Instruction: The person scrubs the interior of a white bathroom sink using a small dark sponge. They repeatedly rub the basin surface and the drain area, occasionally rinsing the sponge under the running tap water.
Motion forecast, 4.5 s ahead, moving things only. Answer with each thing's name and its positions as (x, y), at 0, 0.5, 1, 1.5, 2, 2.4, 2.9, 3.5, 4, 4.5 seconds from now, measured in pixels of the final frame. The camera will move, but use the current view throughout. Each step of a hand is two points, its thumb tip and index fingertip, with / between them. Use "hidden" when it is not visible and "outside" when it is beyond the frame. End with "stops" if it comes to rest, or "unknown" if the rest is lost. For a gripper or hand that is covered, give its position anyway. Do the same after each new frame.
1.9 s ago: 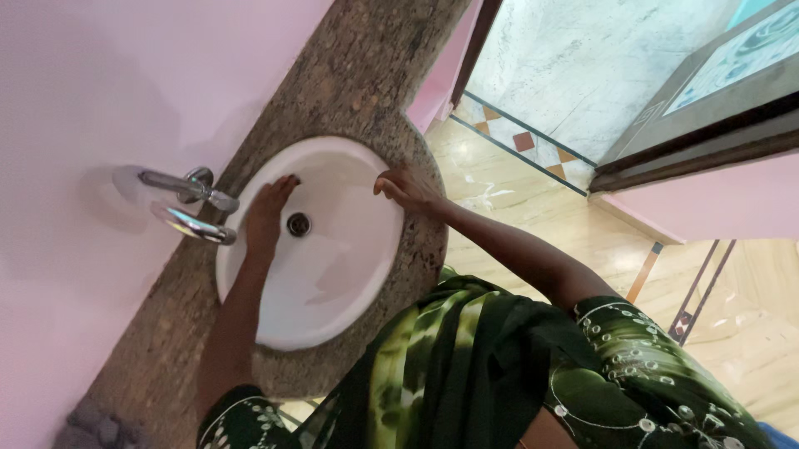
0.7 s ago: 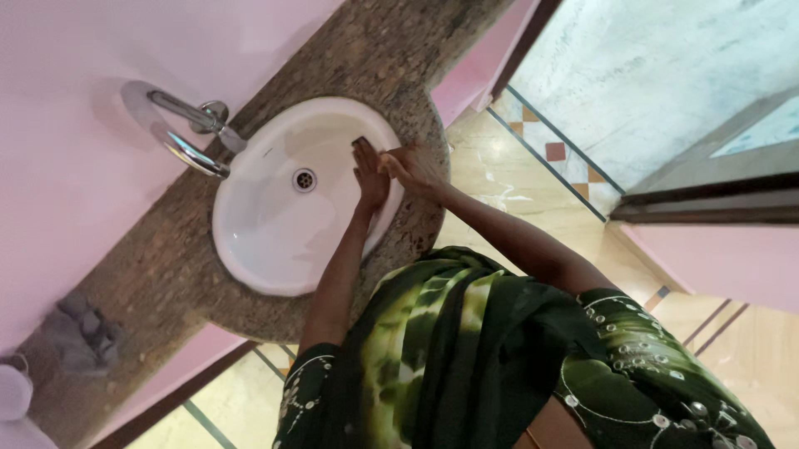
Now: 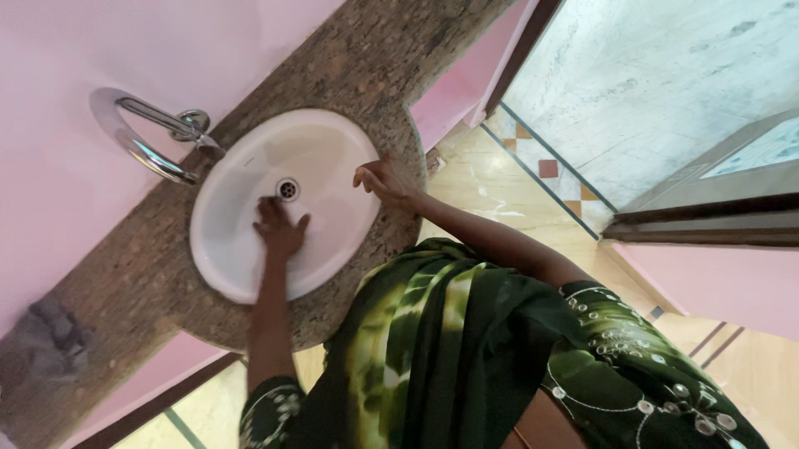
small dark sponge: (268, 206) (276, 177) (238, 235) (240, 211) (267, 237) (185, 235) (298, 200) (191, 230) (232, 201) (245, 237)
left hand: (310, 214)/(272, 194) (315, 189)/(283, 170) (284, 232)/(239, 222) (289, 212)/(229, 192) (297, 245)/(271, 222) (239, 249)/(197, 226) (306, 224)/(273, 203) (243, 233)/(197, 216) (288, 200)/(242, 188) (279, 248)/(255, 225)
right hand: (358, 167)/(358, 185) (372, 153)/(364, 168) (338, 160)/(336, 177) (317, 175)/(324, 186) (297, 173)/(313, 184) (294, 176)/(313, 186) (290, 171)/(311, 181) (293, 185)/(310, 194) (286, 222)/(303, 225) (287, 193)/(306, 197)

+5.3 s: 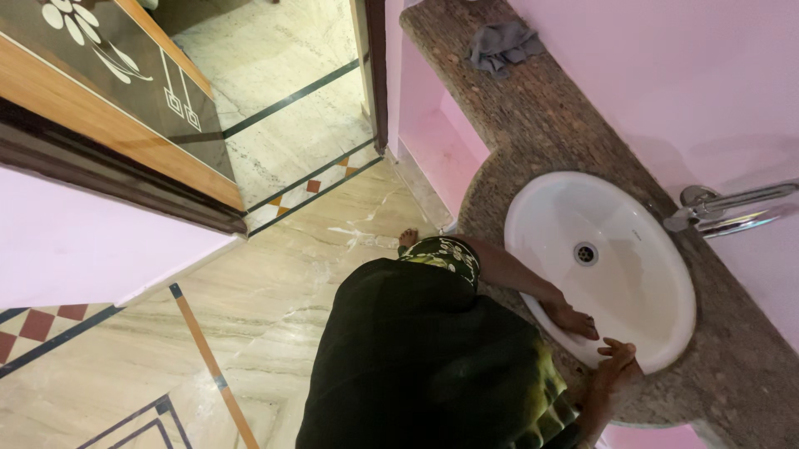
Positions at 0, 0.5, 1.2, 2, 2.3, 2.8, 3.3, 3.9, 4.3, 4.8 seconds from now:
small dark sponge: (588, 327) (612, 311) (543, 250) (559, 213) (575, 275) (602, 334) (619, 308) (545, 214) (554, 313) (536, 209)
left hand: (576, 347)/(597, 317) (597, 348)/(622, 319) (535, 291)/(547, 270) (548, 256)/(570, 223) (572, 314)/(590, 285) (581, 355)/(600, 335) (593, 340)/(623, 327) (530, 255)/(547, 225) (554, 340)/(557, 315) (520, 247)/(537, 216)
right hand: (640, 347)/(608, 340) (646, 361)/(609, 347) (660, 351)/(622, 337) (642, 345)/(611, 339) (638, 342)/(608, 335) (641, 335)/(614, 327) (629, 334)/(607, 325) (629, 364)/(603, 350) (651, 356)/(616, 344) (647, 361)/(612, 349)

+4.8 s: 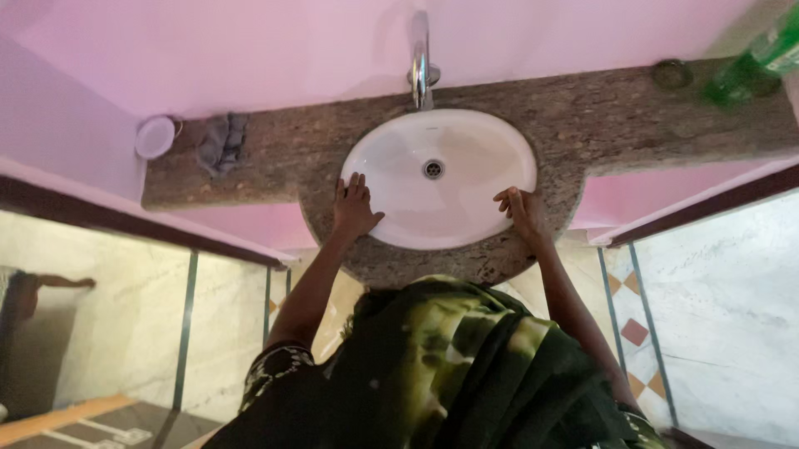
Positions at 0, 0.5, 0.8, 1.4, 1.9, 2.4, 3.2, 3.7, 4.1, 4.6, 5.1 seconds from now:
small dark sponge: (358, 186) (413, 196) (408, 211) (401, 168) (488, 189) (481, 176) (483, 200) (474, 172) (416, 165) (443, 224) (516, 187)
left hand: (384, 217)/(367, 187) (436, 208)/(425, 187) (422, 221)/(411, 207) (428, 186)/(421, 150) (495, 220)/(496, 187) (494, 199)/(494, 165) (489, 217)/(497, 196) (478, 194)/(492, 170) (430, 183)/(433, 157) (448, 239)/(446, 213) (523, 217)/(531, 189)
right hand: (514, 187)/(499, 202) (504, 188)/(493, 201) (497, 180)/(484, 194) (498, 197)/(482, 207) (487, 199)/(483, 201) (488, 205)/(481, 212) (505, 196)/(487, 210) (505, 201)/(490, 211) (503, 199)/(489, 211) (498, 201)/(485, 213) (556, 204)/(533, 194)

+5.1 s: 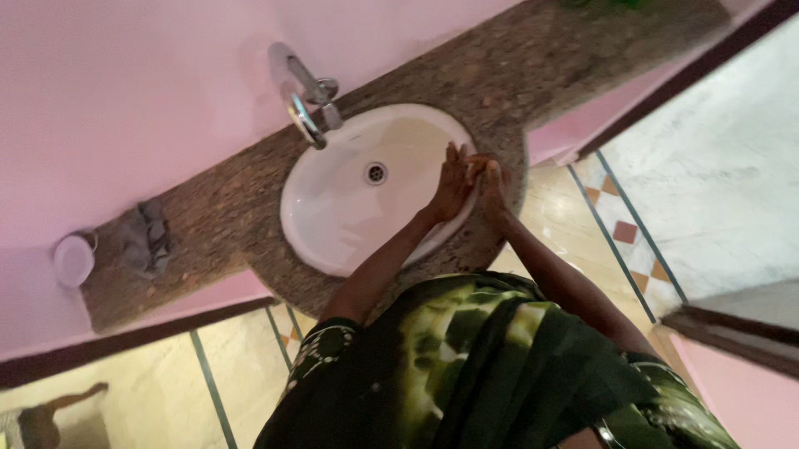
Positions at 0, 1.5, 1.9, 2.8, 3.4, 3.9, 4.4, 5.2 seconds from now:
small dark sponge: (456, 155) (415, 178) (382, 224) (373, 229) (326, 199) (408, 204) (390, 173) (360, 117)
left hand: (476, 181)/(471, 151) (438, 190)/(428, 163) (395, 233)/(388, 212) (398, 233)/(385, 216) (348, 209)/(316, 186) (415, 215)/(417, 189) (289, 211)/(283, 184) (354, 125)/(347, 100)
right hand: (492, 164)/(470, 161) (462, 154)/(442, 164) (459, 151)/(438, 160) (433, 156)/(423, 167) (425, 174)/(414, 179) (415, 174)/(409, 177) (418, 171)/(412, 184) (409, 168)/(405, 180)

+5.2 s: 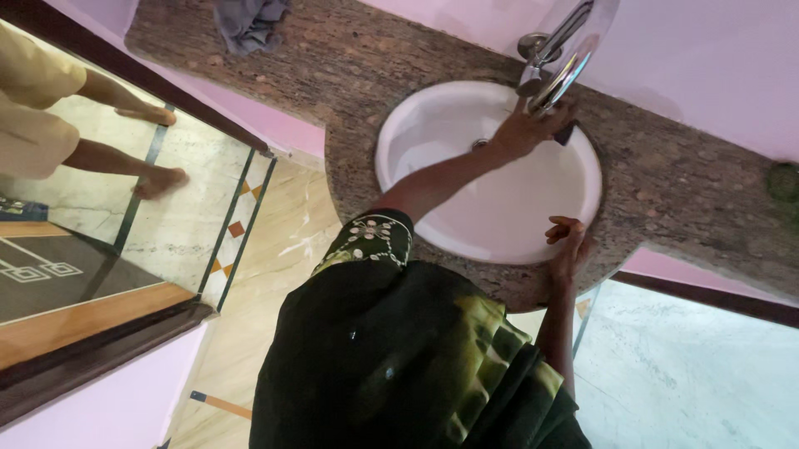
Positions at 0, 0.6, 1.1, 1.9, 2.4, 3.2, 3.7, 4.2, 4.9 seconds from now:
small dark sponge: (563, 130) (510, 104) (420, 109) (414, 156) (473, 203) (502, 223) (463, 130) (525, 162) (400, 182)
left hand: (546, 128)/(576, 109) (499, 108)/(509, 97) (412, 123)/(413, 112) (428, 177)/(424, 160) (478, 219)/(469, 213) (507, 244)/(511, 225) (470, 171)/(468, 129) (538, 199)/(536, 162) (426, 221)/(414, 184)

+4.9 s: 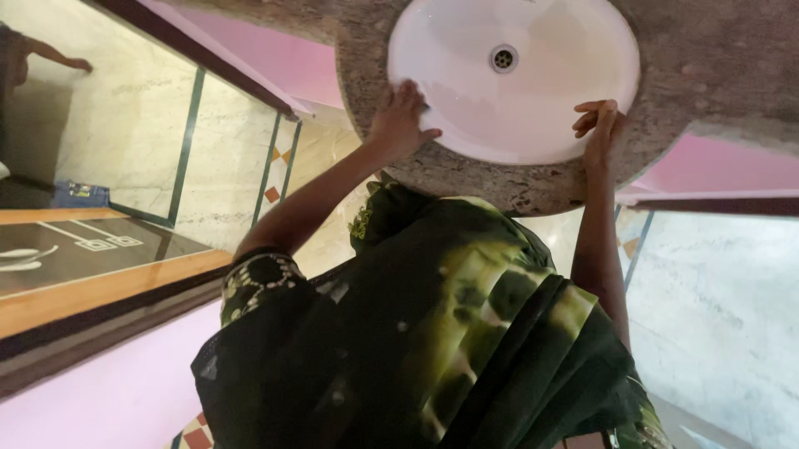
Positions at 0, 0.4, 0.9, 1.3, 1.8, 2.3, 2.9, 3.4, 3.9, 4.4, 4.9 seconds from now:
small dark sponge: (407, 95) (417, 31) outside (609, 8) (584, 125) (579, 117) (585, 16) (460, 104) outside outside (492, 81)
left hand: (439, 133)/(423, 97) (450, 73)/(415, 25) (509, 26)/outside (609, 58)/outside (572, 151)/(596, 124) (590, 141)/(585, 114) (640, 13)/(582, 1) (469, 129)/(466, 120) (460, 30)/outside (539, 14)/outside (511, 119)/(502, 90)
right hand: (616, 100)/(579, 110) (606, 96)/(576, 108) (660, 102)/(624, 106) (674, 98)/(634, 100) (690, 111)/(654, 106) (682, 102)/(641, 101) (683, 103)/(641, 102) (678, 94)/(636, 95) (676, 87)/(634, 93) stops

